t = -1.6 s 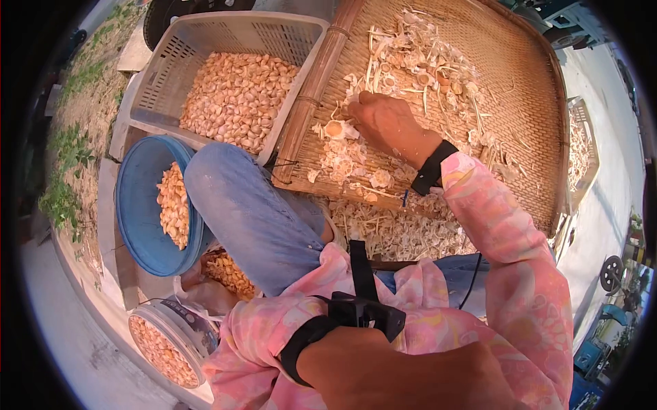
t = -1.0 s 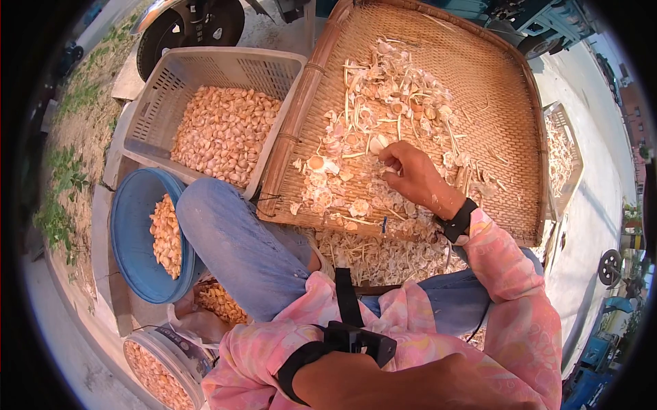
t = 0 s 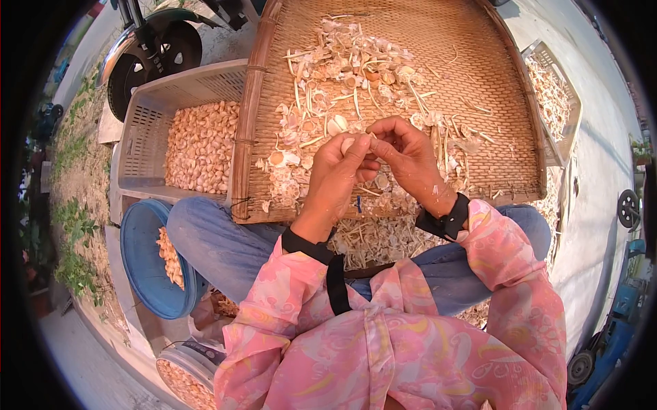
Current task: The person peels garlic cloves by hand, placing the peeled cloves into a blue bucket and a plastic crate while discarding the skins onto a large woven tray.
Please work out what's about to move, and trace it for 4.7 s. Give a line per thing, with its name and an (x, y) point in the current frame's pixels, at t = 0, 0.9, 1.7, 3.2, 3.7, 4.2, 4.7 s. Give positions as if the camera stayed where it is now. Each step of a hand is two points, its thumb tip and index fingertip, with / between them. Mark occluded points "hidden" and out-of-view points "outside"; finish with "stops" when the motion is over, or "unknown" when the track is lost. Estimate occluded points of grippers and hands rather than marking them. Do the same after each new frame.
small white garlic bulb: (337, 125) (337, 125) (337, 125) (337, 125) (368, 129) (364, 137) (373, 147)
pale garlic clove: (349, 146) (328, 156) hidden hidden hidden hidden hidden
small white garlic clove: hidden hidden (288, 148) (328, 151) hidden hidden hidden
left hand: (361, 135)/(372, 142) (348, 149)/(349, 143) (300, 155)/(294, 138) (320, 142)/(328, 135) (362, 134)/(366, 120) (369, 132)/(368, 135) (375, 141)/(365, 143)
right hand: (370, 143)/(369, 136) (376, 125)/(371, 128) (378, 161)/(384, 158) (374, 146)/(373, 137) (377, 138)/(375, 123) (368, 151)/(372, 132) (375, 157)/(378, 143)

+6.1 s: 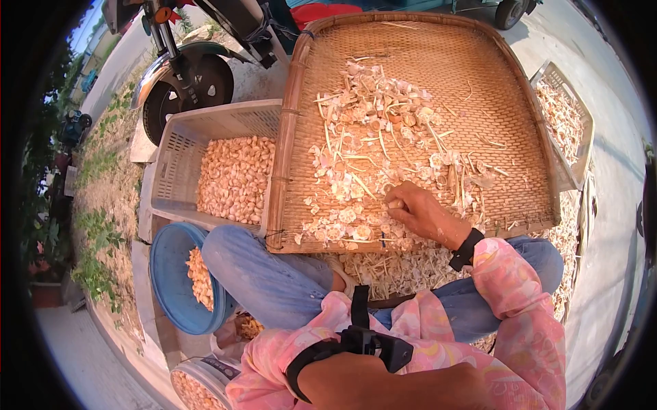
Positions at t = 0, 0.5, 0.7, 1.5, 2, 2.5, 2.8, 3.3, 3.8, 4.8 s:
plump cream garlic clove: (395, 204) (393, 188) (382, 199) (377, 184) hidden hidden hidden hidden hidden hidden
cream garlic clove: hidden hidden hidden hidden hidden hidden hidden (374, 152) (333, 166) (350, 232)
right hand: (392, 211)/(391, 199) (401, 183)/(392, 191) (388, 190)/(387, 197) (398, 193)/(384, 204) (420, 106)/(418, 94) (408, 194)/(399, 164) (414, 163)/(410, 156) (415, 152)/(409, 145) (420, 187)/(417, 178) (367, 211)/(356, 205)

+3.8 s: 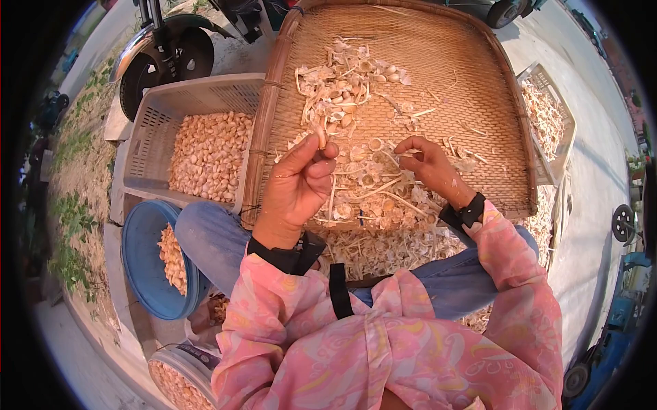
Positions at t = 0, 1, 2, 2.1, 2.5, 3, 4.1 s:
cream garlic clove: (320, 136) (330, 207) hidden hidden hidden hidden hidden
yellowish garlic clove: hidden hidden hidden hidden (334, 162) (349, 164) (375, 159)
left hand: (300, 136)/(312, 131) (324, 180)/(341, 183) (332, 178)/(331, 174) (337, 177)/(333, 172) (325, 162)/(334, 153) (347, 174)/(345, 159) (378, 168)/(375, 152)
right hand: (402, 166)/(399, 157) (350, 186)/(339, 179) (379, 198)/(373, 186) (377, 167)/(373, 160) (365, 163)/(360, 154) (356, 156)/(349, 159) (384, 153)/(382, 162)

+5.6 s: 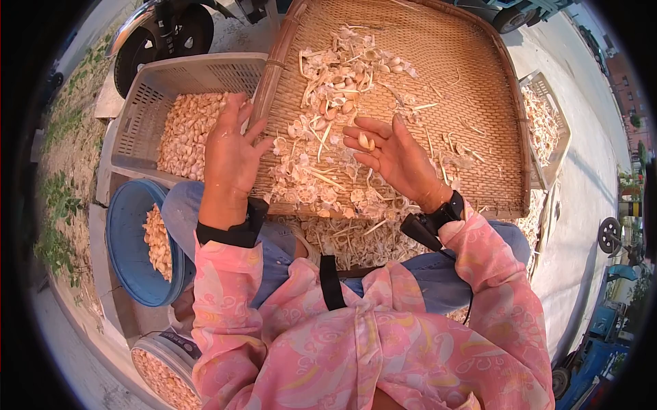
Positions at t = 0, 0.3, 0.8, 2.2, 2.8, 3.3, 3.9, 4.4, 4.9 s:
yellowish garlic clove: (365, 141) (336, 158) hidden hidden hidden hidden hidden hidden hidden
left hand: (227, 97)/(245, 99) (305, 132)/(344, 136) (206, 92)/(211, 91) outside outside (218, 123)/(220, 106) (362, 106)/(369, 103) (329, 105)/(345, 91) (134, 205)/(133, 196)
right hand: (397, 115)/(358, 122) (376, 120)/(341, 116) (343, 113)/(332, 97) (346, 127)/(344, 117) (319, 125)/(322, 111) (361, 136)/(356, 123) (417, 139)/(410, 140) (321, 78)/(313, 83) (381, 124)/(383, 118)

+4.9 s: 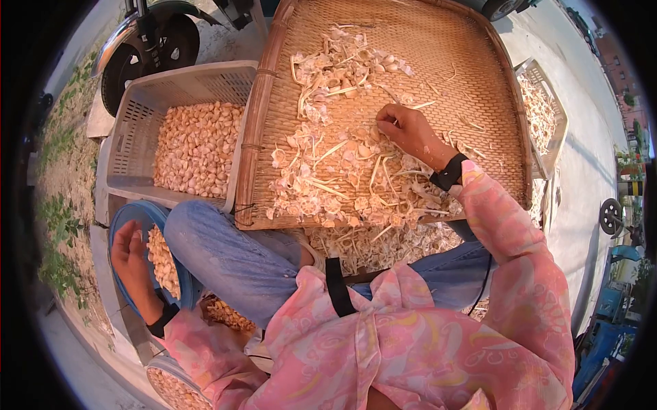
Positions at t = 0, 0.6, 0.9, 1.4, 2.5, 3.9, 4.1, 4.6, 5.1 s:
white garlic clove: hidden hidden (374, 147) (331, 154) hidden hidden hidden hidden hidden
garlic clove with loose skin: hidden hidden hidden hidden hidden (420, 121) (429, 128) (435, 125) (431, 139)
large pale garlic clove: hidden hidden hidden hidden hidden hidden hidden (492, 161) (278, 94)
left hand: (135, 232)/(132, 222) (370, 152)/(377, 147) (375, 145)/(378, 134) (331, 156)/(336, 144) (341, 154)/(351, 106) unknown
right hand: (380, 128)/(382, 122) (418, 151)/(418, 142) (423, 148)/(418, 141) (336, 154)/(349, 153) (375, 140)/(362, 108) (425, 121)/(413, 107) (435, 128)/(420, 112) (437, 125)/(426, 119) (412, 138)/(405, 140)

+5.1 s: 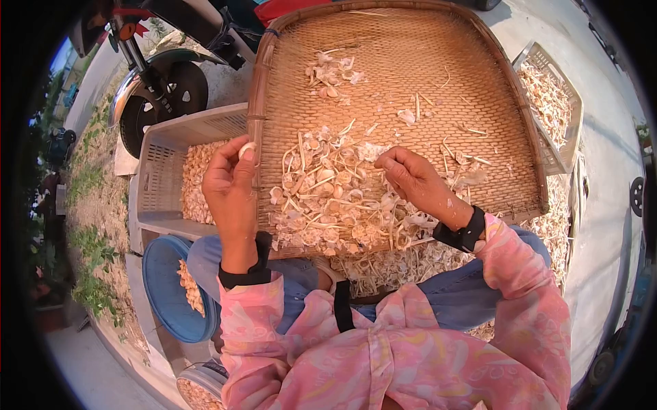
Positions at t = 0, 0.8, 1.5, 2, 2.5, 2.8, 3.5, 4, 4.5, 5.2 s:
garlic clove with loose skin: (403, 164) (394, 194) hidden hidden hidden hidden hidden hidden hidden hidden
long pale garlic clove: hidden hidden hidden hidden (369, 116) (379, 136) hidden hidden hidden hidden
left hand: (249, 153)/(246, 141) (388, 190)/(400, 178) (206, 154)/(204, 148) (354, 97)/(352, 92) (370, 124)/(369, 118) (378, 136)/(378, 129) (290, 123)/(287, 107) (380, 130)/(379, 121) outside (200, 195)/(188, 178)
right hand: (384, 166)/(380, 168) (400, 146)/(391, 154) (325, 77)/(318, 67) (408, 112)/(402, 90) (436, 135)/(435, 128) (397, 139)/(402, 147) (442, 134)/(440, 127) (442, 147)/(441, 142) (417, 131)/(416, 125) (403, 171)/(399, 160)

